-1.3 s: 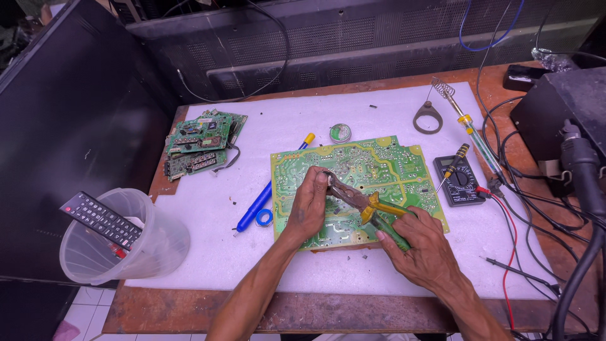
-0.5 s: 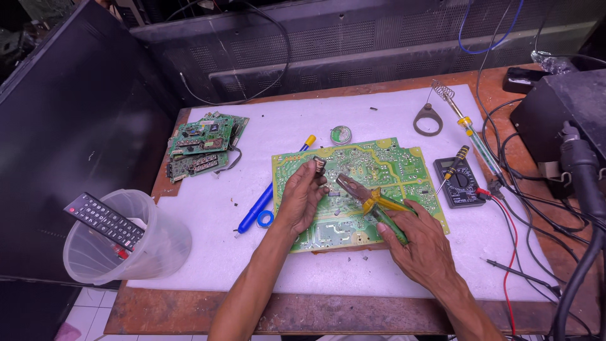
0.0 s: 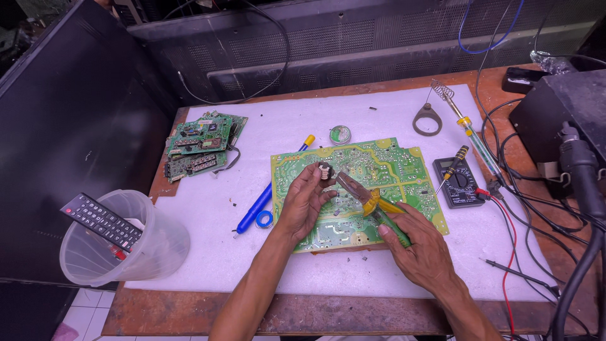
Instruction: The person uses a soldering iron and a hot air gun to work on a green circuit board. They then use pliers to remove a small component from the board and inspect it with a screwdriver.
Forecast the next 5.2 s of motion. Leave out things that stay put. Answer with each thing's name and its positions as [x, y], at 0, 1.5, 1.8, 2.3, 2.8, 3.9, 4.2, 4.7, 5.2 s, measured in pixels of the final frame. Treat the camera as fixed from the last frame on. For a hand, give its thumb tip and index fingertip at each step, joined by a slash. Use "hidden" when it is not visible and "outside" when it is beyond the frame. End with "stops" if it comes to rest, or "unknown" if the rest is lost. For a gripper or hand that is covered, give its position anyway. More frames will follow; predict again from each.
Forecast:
pliers with green and yellow handles: [375, 204] [384, 211] [379, 202] [370, 193] [365, 187] [376, 190] stops
small black and white electronic component: [325, 171] [320, 177] [317, 176] [327, 185] [332, 192] [329, 183] [321, 178] [317, 179] [320, 182]
screwdriver with black and yellow handle: [452, 169] [452, 169] [452, 169] [452, 169] [452, 169] [452, 169] [452, 169] [486, 181] [386, 215]
left hand: [319, 173]/[324, 166] [315, 180]/[318, 170] [310, 178]/[314, 175] [330, 194]/[322, 181] [341, 202]/[325, 189] [317, 176]/[330, 169] [312, 180]/[328, 171] [306, 175]/[327, 173] [310, 176]/[333, 175]
right hand: [382, 231]/[381, 221] [391, 236]/[386, 229] [380, 228]/[386, 228] [375, 218]/[387, 220] [365, 208]/[376, 205] [449, 196]/[437, 184] [445, 198]/[438, 187] [471, 170]/[473, 161] [386, 224]/[375, 198]

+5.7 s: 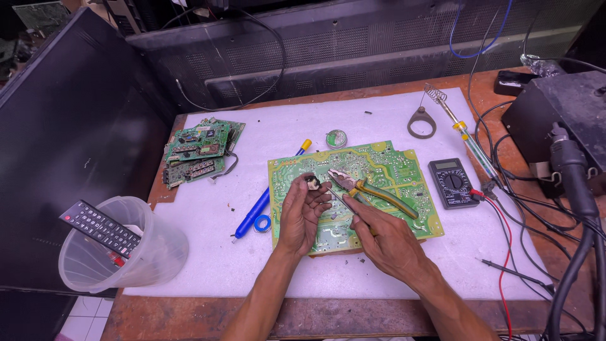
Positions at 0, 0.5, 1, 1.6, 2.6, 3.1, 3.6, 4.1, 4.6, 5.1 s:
small black and white electronic component: [312, 183] [314, 187] [315, 193] [314, 194] [308, 194] [313, 198] [312, 195] [307, 190] stops
screwdriver with black and yellow handle: [359, 216] [355, 218] [356, 226] [354, 227] [349, 227] [352, 229] [351, 234] [349, 234] [347, 231] [345, 225]
left hand: [305, 183]/[313, 177] [314, 192]/[314, 183] [325, 203]/[312, 189] [325, 203]/[309, 191] [314, 201]/[304, 189] [320, 203]/[313, 194] [317, 201]/[308, 191] [308, 193]/[303, 179] [305, 195]/[301, 181] [315, 197]/[305, 183]
right hand: [358, 222]/[346, 197] [351, 225]/[342, 200] [354, 232]/[341, 206] [350, 231]/[339, 208] [346, 229]/[334, 213] [346, 227]/[332, 213] [341, 225]/[331, 209] [342, 228]/[332, 214] [339, 230]/[329, 207] [340, 221]/[327, 208]

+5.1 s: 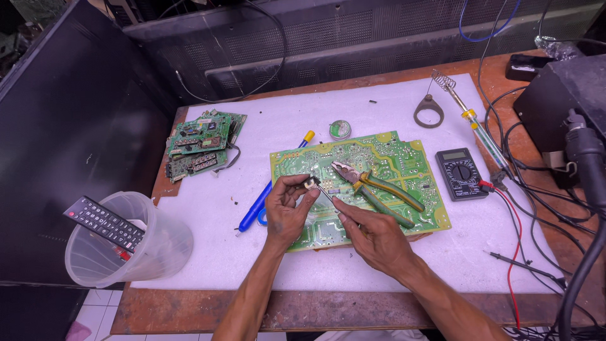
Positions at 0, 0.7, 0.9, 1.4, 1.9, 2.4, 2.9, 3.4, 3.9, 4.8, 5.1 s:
left hand: [318, 191]/[307, 177] [312, 186]/[303, 172] [306, 185]/[299, 171] [311, 190]/[300, 176] [316, 192]/[304, 181] [311, 184]/[299, 172] [300, 184]/[298, 168] [299, 186]/[309, 168] [307, 192]/[316, 171] [319, 197]/[302, 181] [319, 199]/[307, 184]
right hand: [343, 216]/[330, 202] [339, 209]/[328, 198] [336, 211]/[326, 197] [337, 215]/[326, 201] [339, 212]/[327, 200] [333, 208]/[325, 194] [338, 212]/[328, 196] [333, 217]/[322, 199] [344, 213]/[332, 195] [344, 218]/[333, 201] [343, 223]/[331, 203]

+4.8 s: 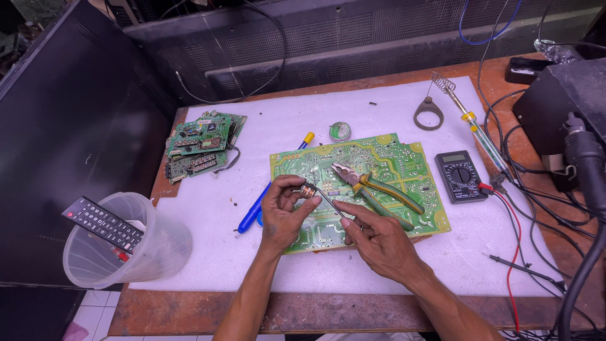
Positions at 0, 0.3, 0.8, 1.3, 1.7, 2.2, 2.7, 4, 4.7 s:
small black and white electronic component: [309, 190] [311, 192] [309, 202] [312, 202] [317, 199] [317, 194] [312, 186] [312, 201] [313, 197]
screwdriver with black and yellow handle: [353, 227] [352, 229] [357, 238] [352, 231] [363, 247] [358, 243] [348, 225] [360, 237] [358, 227]
left hand: [319, 199]/[301, 182] [319, 201]/[307, 186] [317, 209]/[310, 196] [320, 207]/[314, 197] [326, 203]/[318, 192] [324, 194]/[316, 187] [325, 193]/[311, 180] [326, 209]/[311, 195] [323, 199]/[310, 192]
right hand: [344, 220]/[332, 203] [343, 225]/[330, 205] [342, 228]/[326, 214] [339, 230]/[328, 213] [344, 225]/[332, 212] [344, 217]/[332, 207] [337, 217]/[326, 202] [345, 235]/[337, 212] [346, 224]/[333, 211]

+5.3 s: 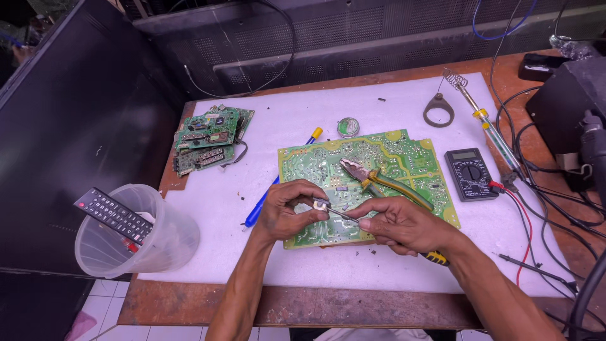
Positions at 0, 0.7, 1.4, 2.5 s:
small black and white electronic component: [321, 204] [324, 192] [319, 196] [314, 181]
screwdriver with black and yellow handle: [383, 233] [367, 235] [365, 235] [402, 171]
left hand: [328, 215]/[324, 197] [312, 196]/[325, 173] [318, 204]/[320, 182] [310, 180]/[311, 169]
right hand: [365, 224]/[351, 224] [353, 227]/[341, 206] [349, 230]/[337, 208] [407, 180]/[396, 168]

